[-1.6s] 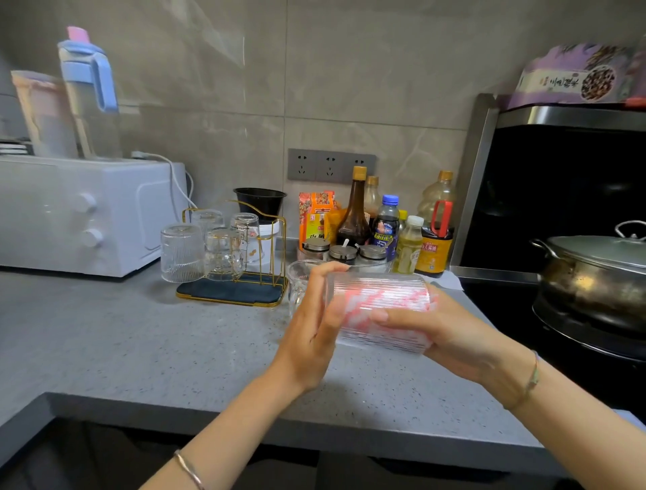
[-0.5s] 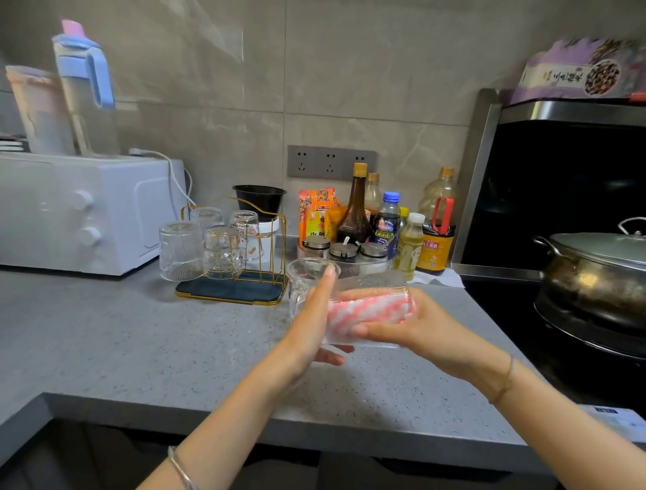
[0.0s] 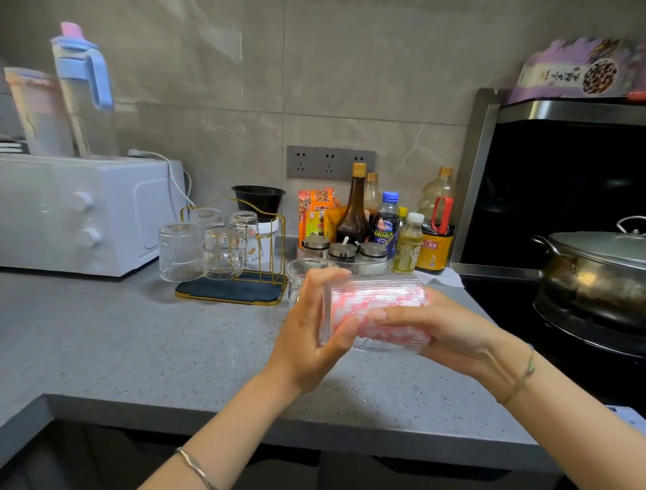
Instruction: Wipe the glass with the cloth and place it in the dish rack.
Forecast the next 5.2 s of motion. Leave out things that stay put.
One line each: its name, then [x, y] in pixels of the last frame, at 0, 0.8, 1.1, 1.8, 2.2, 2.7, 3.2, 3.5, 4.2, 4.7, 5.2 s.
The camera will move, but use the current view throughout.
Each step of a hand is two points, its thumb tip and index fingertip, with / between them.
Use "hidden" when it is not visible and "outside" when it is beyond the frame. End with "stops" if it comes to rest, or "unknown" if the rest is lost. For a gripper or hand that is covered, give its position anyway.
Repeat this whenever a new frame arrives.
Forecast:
ribbed clear glass tumbler: [373, 313] [377, 310] [376, 331] [345, 286] [320, 270] [342, 263] [336, 258] [338, 276] [337, 304] [352, 289] [356, 276]
pink and white striped cloth: [378, 310] [384, 311] [378, 322] [382, 272] [376, 306] [329, 296] [329, 296] [381, 256] [373, 290] [390, 272] [404, 262]
left hand: [361, 308]/[352, 268] [361, 309]/[353, 273] [340, 287]/[379, 319] [350, 258]/[360, 273] [305, 240]/[345, 265] [327, 233]/[360, 272] [318, 234]/[359, 267] [326, 245]/[356, 260] [330, 265]/[363, 289] [379, 306]/[359, 273] [339, 261]/[397, 286]
right hand: [369, 322]/[349, 296] [369, 316]/[354, 301] [374, 339]/[357, 319] [358, 268]/[347, 238] [362, 306]/[341, 282] [328, 328]/[309, 290] [332, 313]/[316, 271] [378, 252]/[362, 218] [358, 247]/[346, 270] [362, 240]/[368, 261] [392, 224]/[379, 240]

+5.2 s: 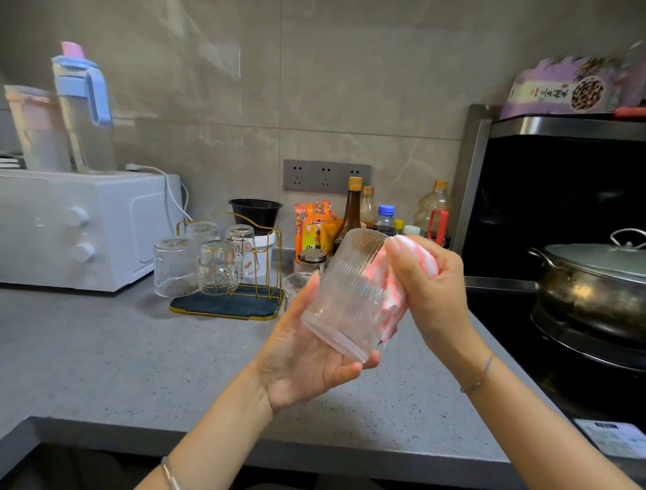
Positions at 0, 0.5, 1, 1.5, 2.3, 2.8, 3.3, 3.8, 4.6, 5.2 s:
ribbed clear glass tumbler: [351, 295] [349, 296] [344, 291] [335, 289] [347, 290] [357, 296] [359, 292] [359, 302] [330, 302] [290, 255]
pink and white striped cloth: [399, 281] [390, 280] [382, 277] [382, 272] [386, 275] [386, 280] [392, 277] [388, 285] [385, 376] [384, 378]
left hand: [334, 281]/[392, 304] [372, 319]/[369, 287] [377, 311]/[363, 272] [321, 277]/[372, 288] [328, 262]/[388, 292] [373, 286]/[370, 281] [363, 270]/[375, 284] [377, 281]/[384, 281] [317, 276]/[330, 275] [271, 230]/[258, 231]
right hand: [386, 242]/[374, 258] [362, 239]/[369, 261] [356, 237]/[361, 258] [373, 235]/[360, 247] [377, 233]/[366, 250] [361, 236]/[375, 267] [377, 232]/[380, 258] [367, 238]/[377, 273] [376, 348]/[377, 357] [307, 264]/[298, 263]

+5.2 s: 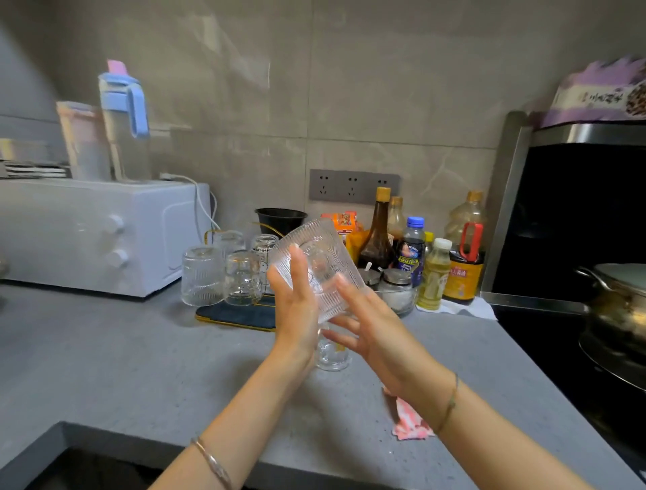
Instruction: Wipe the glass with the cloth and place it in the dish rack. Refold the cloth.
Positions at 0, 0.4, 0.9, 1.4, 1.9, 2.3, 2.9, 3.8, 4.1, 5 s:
ribbed clear glass tumbler: [318, 271] [307, 223] [317, 198] [301, 240] [299, 261] stops
pink and white striped cloth: [411, 419] [411, 419] [411, 419] [411, 419] [411, 419] [411, 419] [411, 419] [415, 400] [407, 390] [431, 384]
left hand: [299, 245]/[284, 243] [278, 212]/[272, 206] [274, 245]/[262, 246] [272, 243]/[260, 252] [272, 245]/[258, 256] [276, 250]/[255, 257] [323, 284]/[305, 262] [403, 376]/[403, 387] [402, 354]/[410, 362] [442, 332]/[428, 333]
right hand: [336, 282]/[325, 279] [319, 229]/[326, 226] [315, 196]/[337, 184] [296, 227]/[307, 210] [286, 250]/[291, 235] [288, 244]/[296, 231] [347, 257]/[342, 253] [422, 421]/[426, 392] [426, 395]/[412, 371] [438, 316]/[428, 315]

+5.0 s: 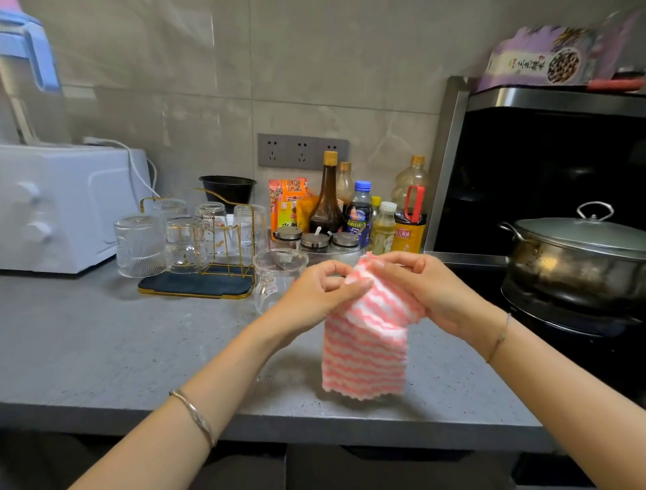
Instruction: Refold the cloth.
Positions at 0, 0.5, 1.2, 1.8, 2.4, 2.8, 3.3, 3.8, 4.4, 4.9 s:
pink and white striped cloth: [367, 328] [372, 270] [375, 370] stops
left hand: [372, 279]/[364, 282] [359, 230]/[363, 232] [363, 352]/[356, 322] [364, 323]/[365, 309] [365, 327]/[367, 320] [371, 335]/[379, 322] [368, 333]/[375, 327] [369, 334]/[374, 321] [377, 369]/[387, 351] [379, 398]/[382, 367]
right hand: [370, 265]/[362, 265] [392, 243]/[384, 243] [384, 328]/[393, 346] [388, 325]/[394, 328] [376, 339]/[398, 329] [376, 340]/[397, 324] [383, 345]/[399, 322] [387, 343]/[404, 323] [403, 386]/[416, 399] [399, 400]/[400, 391]

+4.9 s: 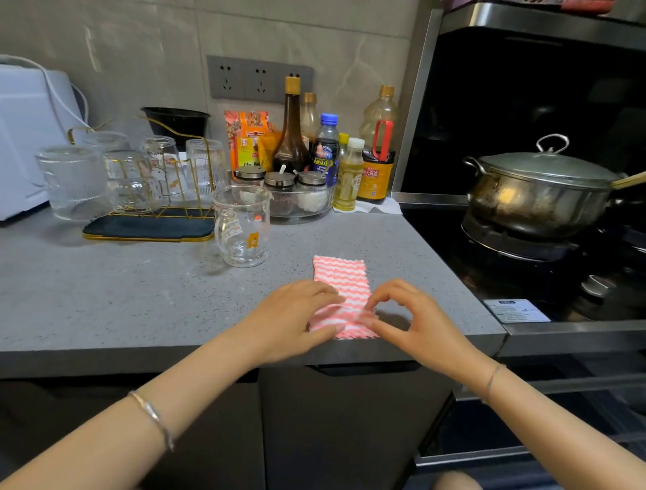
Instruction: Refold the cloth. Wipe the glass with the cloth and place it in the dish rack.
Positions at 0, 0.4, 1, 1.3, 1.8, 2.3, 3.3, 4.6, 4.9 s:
pink and white striped cloth: [342, 297] [341, 300] [340, 300] [344, 289] [342, 281] [343, 275] [304, 228] [311, 187] [315, 176]
clear glass mug with handle and orange print: [242, 225] [242, 225] [242, 225] [242, 225] [242, 225] [242, 225] [244, 227] [300, 180] [293, 176]
left hand: [344, 321]/[347, 295] [324, 339]/[317, 336] [322, 338]/[321, 329] [326, 269]/[325, 275] [325, 266]/[320, 249] [328, 263]/[325, 270] [261, 224]/[205, 208] [262, 152]/[259, 159] [292, 174]/[268, 168]
right hand: [362, 320]/[364, 313] [362, 342]/[367, 339] [359, 342]/[356, 332] [367, 281]/[362, 282] [361, 260]/[362, 258] [357, 273]/[350, 282] [311, 214]/[298, 218] [320, 132]/[288, 145] [303, 134]/[296, 136]

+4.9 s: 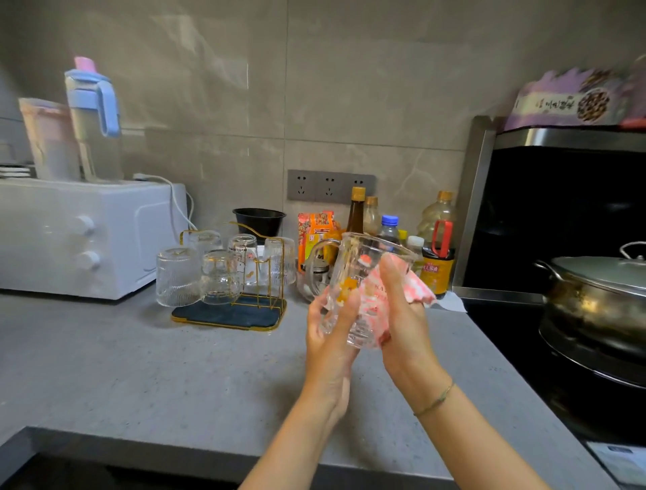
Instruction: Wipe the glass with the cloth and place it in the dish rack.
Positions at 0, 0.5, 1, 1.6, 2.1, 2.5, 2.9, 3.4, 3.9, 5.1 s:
pink and white striped cloth: [389, 296] [364, 263] [352, 264] [346, 259] [340, 301] [376, 241] [364, 250] [370, 270] [360, 267] [368, 310]
clear glass mug with handle and orange print: [365, 290] [337, 274] [337, 271] [333, 270] [336, 262] [352, 276] [352, 279] [353, 266] [348, 274] [360, 290]
left hand: [371, 301]/[342, 282] [327, 279]/[336, 270] [307, 273]/[314, 256] [296, 272]/[310, 258] [305, 262]/[345, 265] [321, 268]/[359, 272] [331, 272]/[360, 272] [342, 271]/[358, 258] [339, 269]/[358, 258] [325, 284]/[361, 275]
right hand: [382, 265]/[369, 255] [355, 266]/[348, 227] [340, 272]/[323, 227] [339, 258]/[314, 231] [333, 309]/[310, 268] [372, 240]/[347, 208] [357, 256]/[332, 222] [362, 274]/[334, 252] [354, 272]/[325, 247] [361, 310]/[331, 280]

